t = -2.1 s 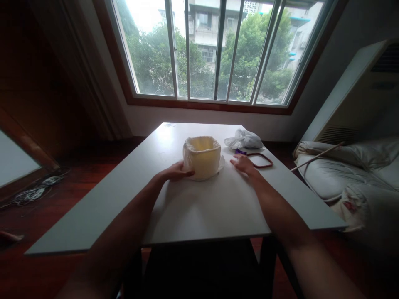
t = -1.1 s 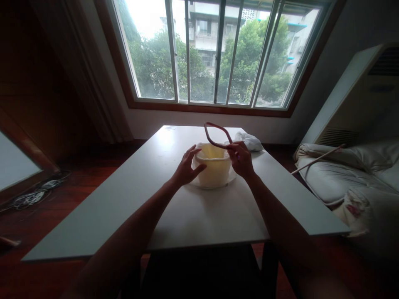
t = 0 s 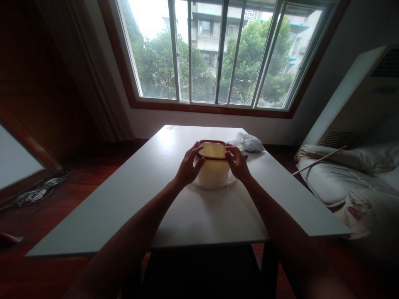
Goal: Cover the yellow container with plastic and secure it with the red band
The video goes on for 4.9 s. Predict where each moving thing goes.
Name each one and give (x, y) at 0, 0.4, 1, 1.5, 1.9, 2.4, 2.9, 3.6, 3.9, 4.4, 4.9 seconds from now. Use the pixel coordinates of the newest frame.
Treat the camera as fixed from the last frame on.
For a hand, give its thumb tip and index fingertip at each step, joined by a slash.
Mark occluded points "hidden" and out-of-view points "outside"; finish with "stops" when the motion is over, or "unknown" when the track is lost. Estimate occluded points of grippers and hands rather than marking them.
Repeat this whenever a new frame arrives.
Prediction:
left hand: (204, 159)/(204, 147) (207, 161)/(205, 152) (201, 156)/(204, 154) (195, 154)/(200, 151) (196, 155)/(193, 142) (202, 158)/(202, 150) (203, 159)/(201, 153) (201, 157)/(199, 157) (199, 157)/(205, 153) (199, 156)/(204, 157) (205, 164)/(204, 153)
right hand: (226, 153)/(225, 149) (228, 151)/(226, 149) (235, 150)/(232, 139) (229, 159)/(227, 145) (224, 157)/(228, 149) (222, 159)/(224, 151) (219, 162)/(223, 154) (229, 155)/(225, 156) (227, 155)/(220, 148) (230, 155)/(221, 150) (225, 166)/(221, 148)

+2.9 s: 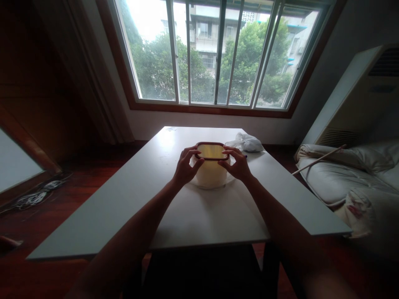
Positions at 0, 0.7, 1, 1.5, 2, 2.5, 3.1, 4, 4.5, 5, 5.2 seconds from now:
yellow plastic container: (211, 168) (212, 171) (212, 171) (213, 171) (212, 171) (212, 171) (212, 171) (233, 156) (265, 156) stops
thin translucent plastic bag: (200, 177) (198, 181) (199, 181) (199, 182) (198, 181) (199, 181) (199, 181) (220, 161) (251, 158) stops
red rectangular band: (211, 151) (212, 156) (212, 156) (213, 156) (212, 156) (212, 156) (212, 156) (235, 141) (267, 143) stops
left hand: (202, 159)/(200, 153) (200, 157)/(199, 158) (199, 157)/(204, 154) (199, 157)/(203, 157) (204, 165)/(203, 153) (204, 165)/(203, 152) (204, 167)/(199, 147) (208, 173)/(203, 154) (209, 180)/(208, 167) (209, 181)/(209, 170) (209, 181)/(209, 170)
right hand: (218, 163)/(222, 154) (228, 155)/(224, 156) (226, 155)/(219, 149) (229, 155)/(220, 151) (224, 166)/(220, 149) (221, 170)/(222, 146) (219, 173)/(223, 146) (235, 153)/(254, 136) (258, 150)/(285, 147) (256, 150)/(284, 148) (259, 147)/(287, 144)

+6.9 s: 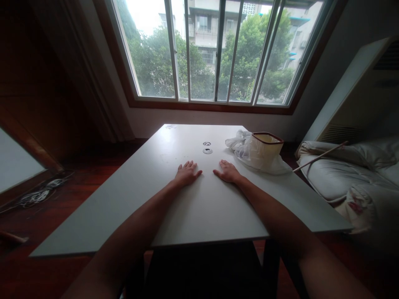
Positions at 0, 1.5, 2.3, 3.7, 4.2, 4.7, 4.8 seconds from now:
yellow plastic container: (266, 151) (233, 139) (209, 156) (208, 157) (202, 160) stops
thin translucent plastic bag: (253, 154) (224, 145) (198, 157) (197, 155) (192, 156) (187, 158) (187, 158)
red rectangular band: (267, 138) (237, 132) (214, 147) (237, 161) (235, 161) (242, 162) (243, 163)
left hand: (201, 171)/(197, 164) (206, 173)/(201, 157) (207, 172)/(195, 148) (206, 172)/(191, 146) (188, 178)/(188, 158) (184, 168)/(183, 166) (184, 169)/(184, 168)
right hand: (213, 171)/(220, 162) (240, 148)/(241, 147) (225, 159)/(227, 161) (230, 167)/(236, 169) (225, 172)/(226, 163) (235, 170)/(243, 170) (236, 168)/(244, 167)

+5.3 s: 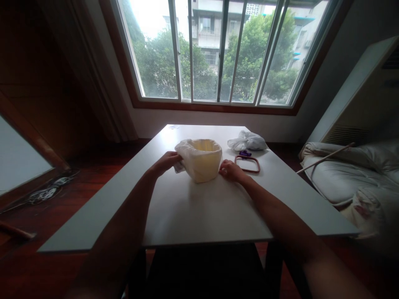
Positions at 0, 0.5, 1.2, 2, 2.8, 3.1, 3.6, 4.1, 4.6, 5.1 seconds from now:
yellow plastic container: (204, 161) (204, 161) (204, 161) (204, 161) (204, 161) (204, 161) (204, 161) (212, 168) (211, 163) (211, 163)
thin translucent plastic bag: (190, 157) (197, 158) (198, 150) (204, 157) (206, 152) (207, 150) (215, 147) (194, 144) (177, 160) (173, 159)
left hand: (186, 157)/(185, 161) (182, 154)/(183, 157) (171, 143)/(170, 144) (197, 160)/(196, 164) (195, 154)/(196, 152) (187, 149)/(183, 137) (206, 163)/(209, 152) (183, 149)/(180, 146) (175, 165)/(178, 163) (195, 166)/(193, 158)
right hand: (219, 172)/(219, 172) (227, 172)/(228, 173) (235, 152)/(238, 156) (222, 169)/(225, 173) (224, 162)/(220, 153) (230, 154)/(230, 142) (208, 183)/(201, 170) (221, 160)/(219, 157) (224, 159)/(223, 158) (223, 159)/(223, 158)

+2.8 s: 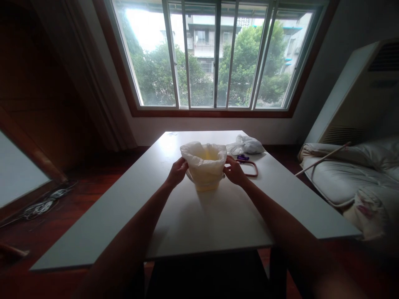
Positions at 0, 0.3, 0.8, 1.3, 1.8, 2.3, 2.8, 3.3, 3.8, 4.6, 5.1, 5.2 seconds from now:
yellow plastic container: (207, 173) (207, 173) (207, 173) (209, 174) (208, 169) (208, 169) (208, 169) (210, 168) (208, 165) (207, 158) (200, 157) (199, 158)
thin translucent plastic bag: (203, 159) (203, 157) (209, 154) (190, 151) (174, 168) (170, 167) (157, 165) (149, 167) stops
left hand: (192, 161)/(194, 159) (184, 156)/(180, 144) (203, 170)/(205, 158) (180, 156)/(177, 153) (173, 172)/(176, 170) (193, 172)/(191, 165) (182, 171)/(175, 172) (177, 157)/(174, 151) (205, 178)/(194, 154) (206, 177)/(192, 152) (201, 171)/(187, 151) (200, 170)/(187, 152)
right hand: (221, 167)/(217, 159) (226, 159)/(226, 148) (205, 189)/(198, 177) (218, 166)/(215, 163) (220, 164)/(219, 164) (220, 164)/(219, 163) (221, 164)/(220, 163) (222, 163)/(221, 162) (217, 167)/(221, 151) (219, 168)/(224, 149) (226, 167)/(225, 161) (225, 169)/(224, 165)

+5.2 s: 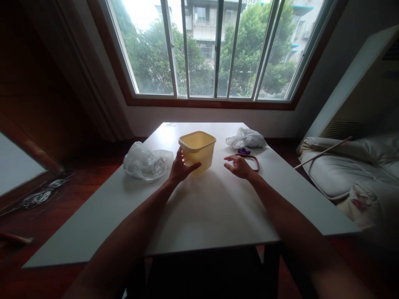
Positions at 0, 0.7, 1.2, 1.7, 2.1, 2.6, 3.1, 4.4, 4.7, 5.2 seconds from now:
yellow plastic container: (198, 152) (195, 157) (196, 154) (208, 148) stops
red rectangular band: (249, 164) (238, 166) (239, 165) (212, 169) (209, 170) (208, 162) (151, 150) (155, 154) stops
filled white plastic bag: (247, 139) (247, 139) (247, 139) (247, 139) (247, 139) (247, 139) (247, 139) (249, 141) (256, 132) (250, 161)
left hand: (199, 165)/(185, 145) (198, 165)/(185, 148) (198, 164)/(185, 148) (205, 170)/(205, 160) (209, 172)/(214, 168) (191, 157)/(194, 160) (156, 151)/(155, 151) (195, 165)/(191, 172) (196, 167)/(193, 173) (206, 168)/(203, 174)
right hand: (225, 164)/(224, 160) (225, 172)/(225, 170) (226, 168)/(223, 166) (217, 173)/(213, 172) (213, 174)/(210, 171) (229, 154)/(230, 156) (234, 153)/(236, 159) (256, 139)/(260, 136) (268, 126)/(274, 120) (254, 142)/(250, 142)

